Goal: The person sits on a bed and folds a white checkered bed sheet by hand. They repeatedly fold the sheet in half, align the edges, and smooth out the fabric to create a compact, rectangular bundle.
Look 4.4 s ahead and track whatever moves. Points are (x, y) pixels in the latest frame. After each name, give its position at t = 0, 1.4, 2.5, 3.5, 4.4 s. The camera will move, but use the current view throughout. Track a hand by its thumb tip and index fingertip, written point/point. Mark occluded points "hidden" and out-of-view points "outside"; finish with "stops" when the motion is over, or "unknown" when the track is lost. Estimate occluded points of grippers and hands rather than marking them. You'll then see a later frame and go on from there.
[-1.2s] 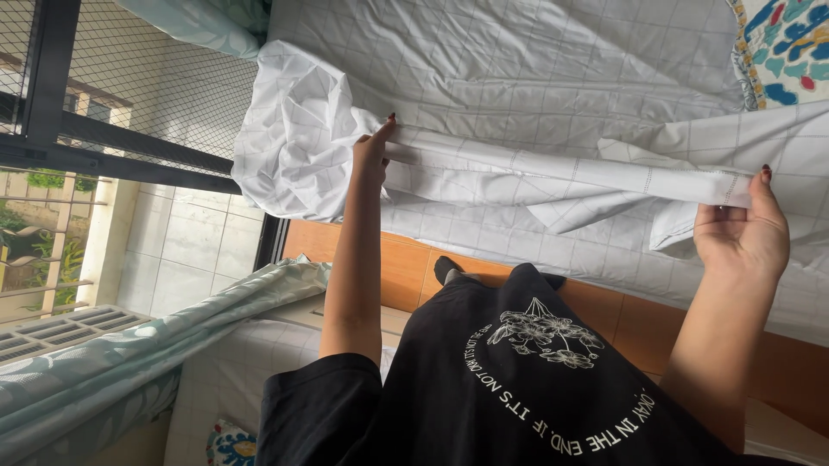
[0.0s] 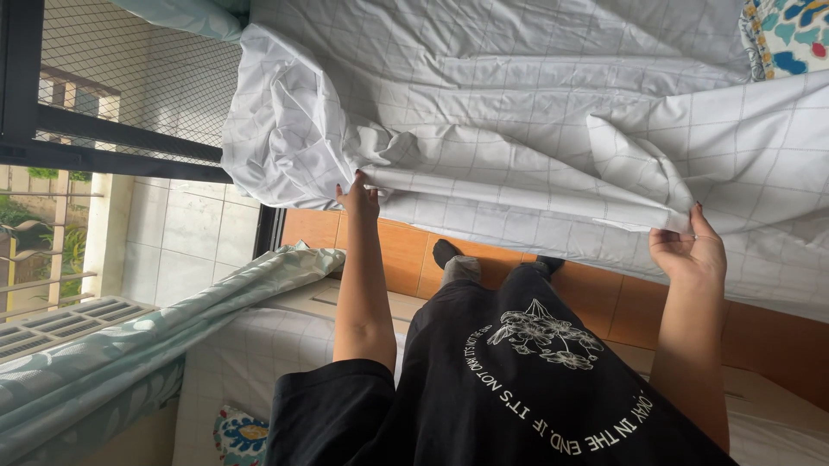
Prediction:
white checkered bed sheet: (505, 171) (519, 184) (539, 46) (545, 47) (503, 157)
left hand: (361, 175)/(338, 186) (381, 163)/(384, 167) (313, 99)/(321, 122) (274, 74)/(277, 70) (364, 223)/(363, 223)
right hand: (701, 206)/(688, 205) (776, 215)/(760, 210) (795, 131)/(791, 120) outside (652, 265)/(643, 270)

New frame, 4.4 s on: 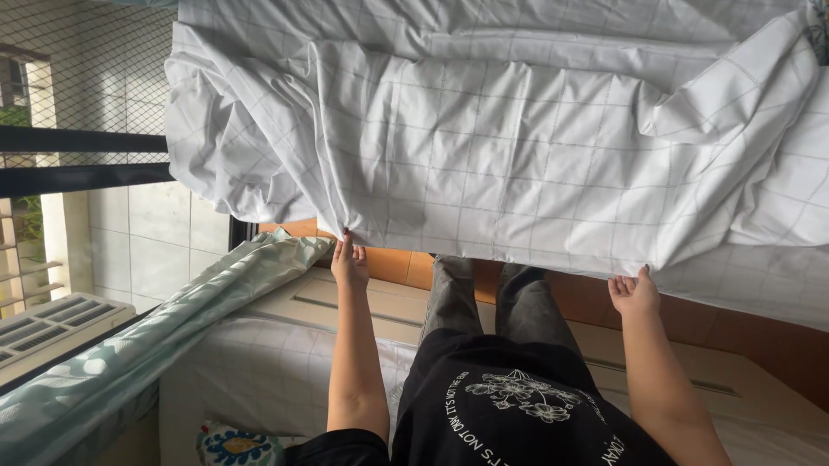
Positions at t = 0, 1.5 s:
white checkered bed sheet: (492, 155) (456, 135)
left hand: (346, 232)/(345, 231) (375, 187)/(380, 180)
right hand: (645, 264)/(635, 267) (475, 184)/(471, 180)

